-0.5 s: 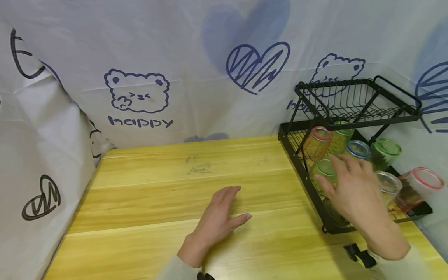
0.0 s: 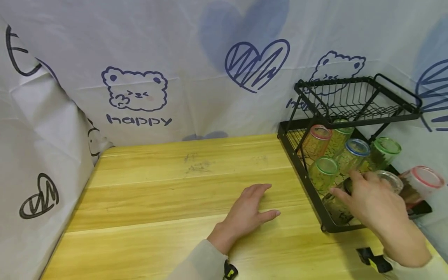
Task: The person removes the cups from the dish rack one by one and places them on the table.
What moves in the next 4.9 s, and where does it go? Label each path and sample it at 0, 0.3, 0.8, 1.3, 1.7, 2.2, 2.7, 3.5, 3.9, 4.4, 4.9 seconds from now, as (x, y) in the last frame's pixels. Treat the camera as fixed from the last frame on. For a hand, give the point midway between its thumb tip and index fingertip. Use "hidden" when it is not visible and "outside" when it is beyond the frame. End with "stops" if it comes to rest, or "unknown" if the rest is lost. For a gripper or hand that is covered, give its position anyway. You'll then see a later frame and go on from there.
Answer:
smoky gray cup: (342, 204) (339, 201) (337, 195) (338, 182) (322, 177) (283, 177) (253, 178) (217, 185) (208, 188) (205, 190) (204, 189)
left hand: (271, 194) (276, 192) (282, 190) (279, 187) (277, 184) (262, 176) (238, 174) (206, 179) (197, 182) stops
right hand: (332, 176) (329, 180) (330, 173) (334, 160) (323, 160) (288, 165) (263, 169) (232, 173) (225, 175) stops

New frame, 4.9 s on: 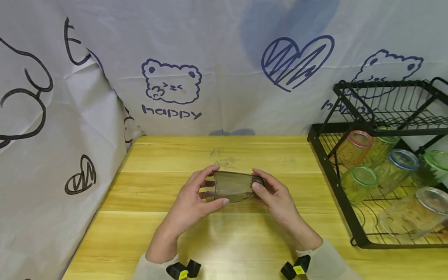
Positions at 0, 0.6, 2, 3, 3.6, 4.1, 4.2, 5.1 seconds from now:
smoky gray cup: (237, 187) (231, 185) (181, 170) (167, 160) stops
left hand: (223, 181) (222, 179) (182, 159) (168, 145) (167, 142) (166, 142) (166, 142) (168, 147)
right hand: (251, 175) (250, 177) (329, 194) (339, 200) stops

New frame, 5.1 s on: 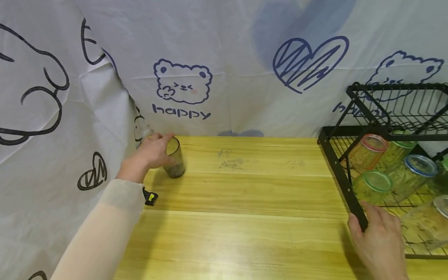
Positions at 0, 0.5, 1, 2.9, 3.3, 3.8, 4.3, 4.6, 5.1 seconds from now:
clear colorless cup: (427, 222) (427, 222) (427, 222) (419, 223) (419, 223) (426, 219) (415, 212) (394, 201) (349, 184)
left hand: (177, 146) (176, 146) (176, 145) (176, 145) (176, 145) (176, 145) (178, 140) (187, 136) (215, 145)
right hand: (352, 206) (352, 206) (354, 204) (428, 193) (426, 193) (438, 181) (430, 177) (414, 173) (359, 165)

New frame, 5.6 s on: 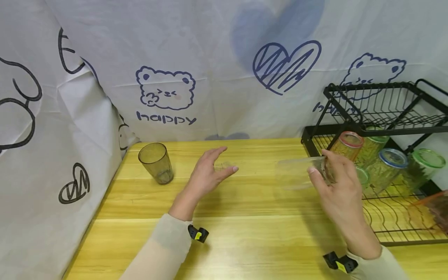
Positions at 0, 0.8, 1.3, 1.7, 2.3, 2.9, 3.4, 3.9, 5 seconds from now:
clear colorless cup: (305, 173) (281, 170) (265, 174) (257, 177) (255, 177) (250, 177) (235, 164) (213, 157) (195, 159)
left hand: (230, 156) (245, 158) (241, 159) (242, 165) (240, 171) (241, 170) (229, 158) (213, 148) (198, 146)
right hand: (310, 158) (291, 155) (279, 159) (271, 163) (268, 164) (267, 167) (283, 171) (330, 184) (353, 202)

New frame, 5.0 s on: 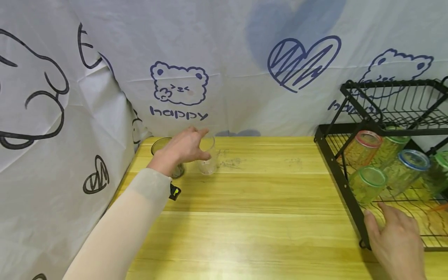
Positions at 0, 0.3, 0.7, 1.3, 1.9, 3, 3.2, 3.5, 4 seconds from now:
right hand: (368, 204) (367, 204) (367, 204) (362, 205) (357, 207) stops

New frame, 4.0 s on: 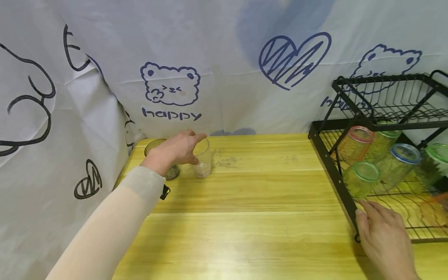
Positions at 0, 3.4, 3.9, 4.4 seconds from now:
translucent red cup: (435, 210) hidden hidden (396, 188)

